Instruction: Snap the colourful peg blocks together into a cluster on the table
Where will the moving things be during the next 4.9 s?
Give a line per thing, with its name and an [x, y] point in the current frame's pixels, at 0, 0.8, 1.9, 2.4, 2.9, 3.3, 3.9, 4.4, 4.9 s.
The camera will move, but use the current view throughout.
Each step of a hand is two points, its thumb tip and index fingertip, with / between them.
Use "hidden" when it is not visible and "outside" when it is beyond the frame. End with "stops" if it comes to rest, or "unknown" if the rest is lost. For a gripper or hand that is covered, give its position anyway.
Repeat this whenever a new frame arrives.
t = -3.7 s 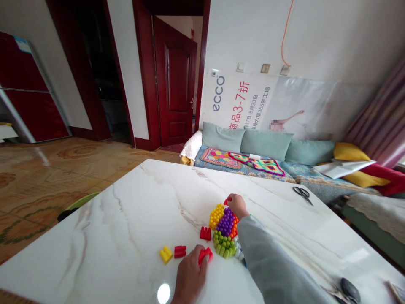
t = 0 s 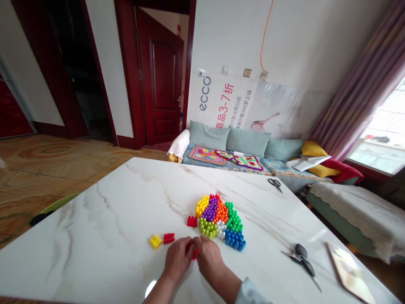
red peg block: [195, 253] [225, 189] [219, 194] stops
red peg block: [169, 238] [169, 238] [169, 238] [169, 238] [171, 232] [206, 258] [219, 250] [219, 245] [219, 242]
left hand: [193, 243]/[193, 249] [196, 243]/[193, 252] [195, 243]/[194, 248] [188, 244]/[191, 242] [166, 236]/[172, 227] [205, 260]/[209, 255] [203, 259]/[207, 249] [202, 259]/[207, 250] [192, 239]/[197, 227]
right hand: [200, 251]/[193, 248] [227, 191]/[225, 189] [209, 244]/[206, 238] [212, 262]/[208, 260] [212, 261]/[208, 261] [209, 262]/[207, 257] [220, 250]/[217, 250] [218, 263]/[214, 259] [219, 262]/[213, 251]

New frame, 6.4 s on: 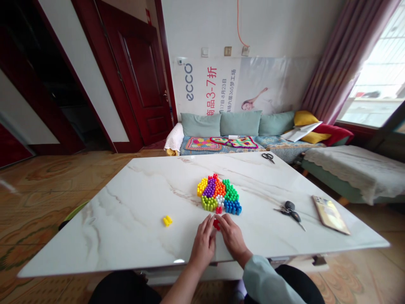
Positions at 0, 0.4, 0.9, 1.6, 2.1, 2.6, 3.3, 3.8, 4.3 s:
red three-peg block: [216, 224] [217, 222] [219, 221] [217, 215] [216, 218] [215, 219] [217, 215] [218, 211] [218, 211]
left hand: [211, 236]/[214, 217] [210, 236]/[212, 218] [211, 236]/[217, 223] [210, 236]/[214, 217] [209, 232]/[212, 219] [208, 233]/[212, 223] [212, 234]/[217, 218] [211, 235]/[216, 221] [178, 227]/[185, 217]
right hand: [220, 224]/[214, 217] [222, 223]/[217, 217] [215, 232]/[214, 234] [219, 225]/[215, 217] [216, 220]/[217, 216] [220, 220]/[219, 219] [222, 228]/[214, 219] [219, 224]/[216, 220] [220, 225]/[216, 221]

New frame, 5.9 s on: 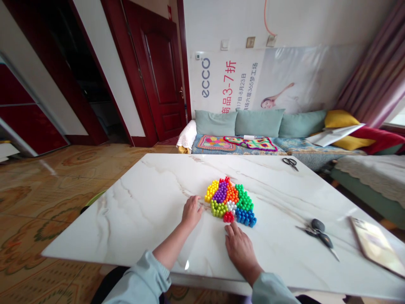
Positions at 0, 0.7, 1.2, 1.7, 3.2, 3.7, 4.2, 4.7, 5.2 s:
cluster of colourful peg blocks: [229, 201] [229, 201] [229, 201] [229, 201] [220, 201] [197, 198] [196, 198] [197, 195] [184, 198]
red three-peg block: [228, 220] [228, 220] [228, 220] [228, 220] [220, 225] [197, 222] [197, 214] stops
left hand: [201, 208]/[201, 199] [202, 221]/[202, 209] [202, 221]/[203, 208] [202, 220]/[202, 208] [213, 240]/[204, 205] [201, 222]/[195, 201] [192, 213]/[184, 201] [193, 213]/[186, 199] [186, 209]/[175, 199]
right hand: [230, 235]/[226, 231] [231, 234]/[226, 231] [230, 235]/[226, 231] [247, 223]/[265, 213] [230, 202]/[238, 194] [198, 199]/[198, 194] [251, 196]/[256, 193] [222, 175]/[221, 175] [210, 204]/[211, 193]

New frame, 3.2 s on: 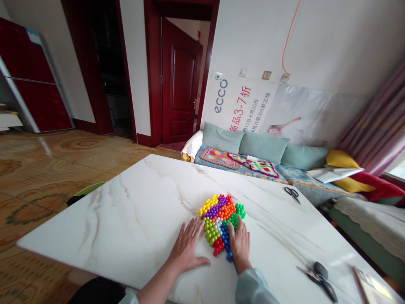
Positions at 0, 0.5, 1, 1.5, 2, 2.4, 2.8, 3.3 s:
cluster of colourful peg blocks: [220, 221] [198, 212] [196, 213] [196, 209] [184, 210] [183, 212] [179, 211] [177, 207]
red three-peg block: [218, 249] [196, 241] [199, 231] [199, 231] [199, 231] [189, 238] hidden hidden
left hand: [206, 264]/[204, 221] [197, 241]/[196, 216] [189, 229]/[183, 213] [189, 229]/[185, 211] [185, 223]/[175, 210] [177, 224]/[169, 212] [202, 244]/[209, 228] [208, 222]/[205, 213]
right hand: [231, 224]/[239, 217] [199, 214]/[198, 208] [253, 222]/[256, 219] [224, 193]/[223, 192] [210, 222]/[212, 210] [194, 242]/[202, 223] [221, 239]/[226, 226] [228, 243]/[232, 228]

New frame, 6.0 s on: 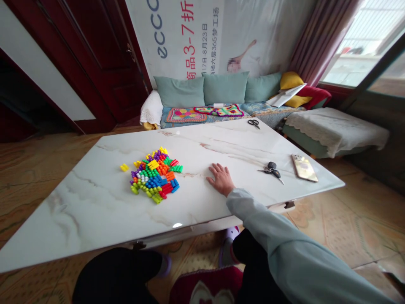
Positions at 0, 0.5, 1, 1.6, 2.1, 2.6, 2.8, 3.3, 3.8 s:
cluster of colourful peg blocks: [154, 174] [154, 174] [154, 174] [156, 177] [169, 176] [175, 177] [174, 172] [169, 161] [171, 164]
red three-peg block: [166, 190] [166, 190] [166, 190] [166, 190] [166, 190] [166, 190] [166, 190] [166, 190] [179, 197]
right hand: [207, 178]/[209, 168] [207, 178]/[209, 168] [208, 175]/[209, 168] [166, 156]/[169, 151] [174, 163]/[177, 155] [192, 186]/[187, 162] [185, 182]/[181, 162] [185, 198]/[179, 181] [181, 207]/[175, 188]

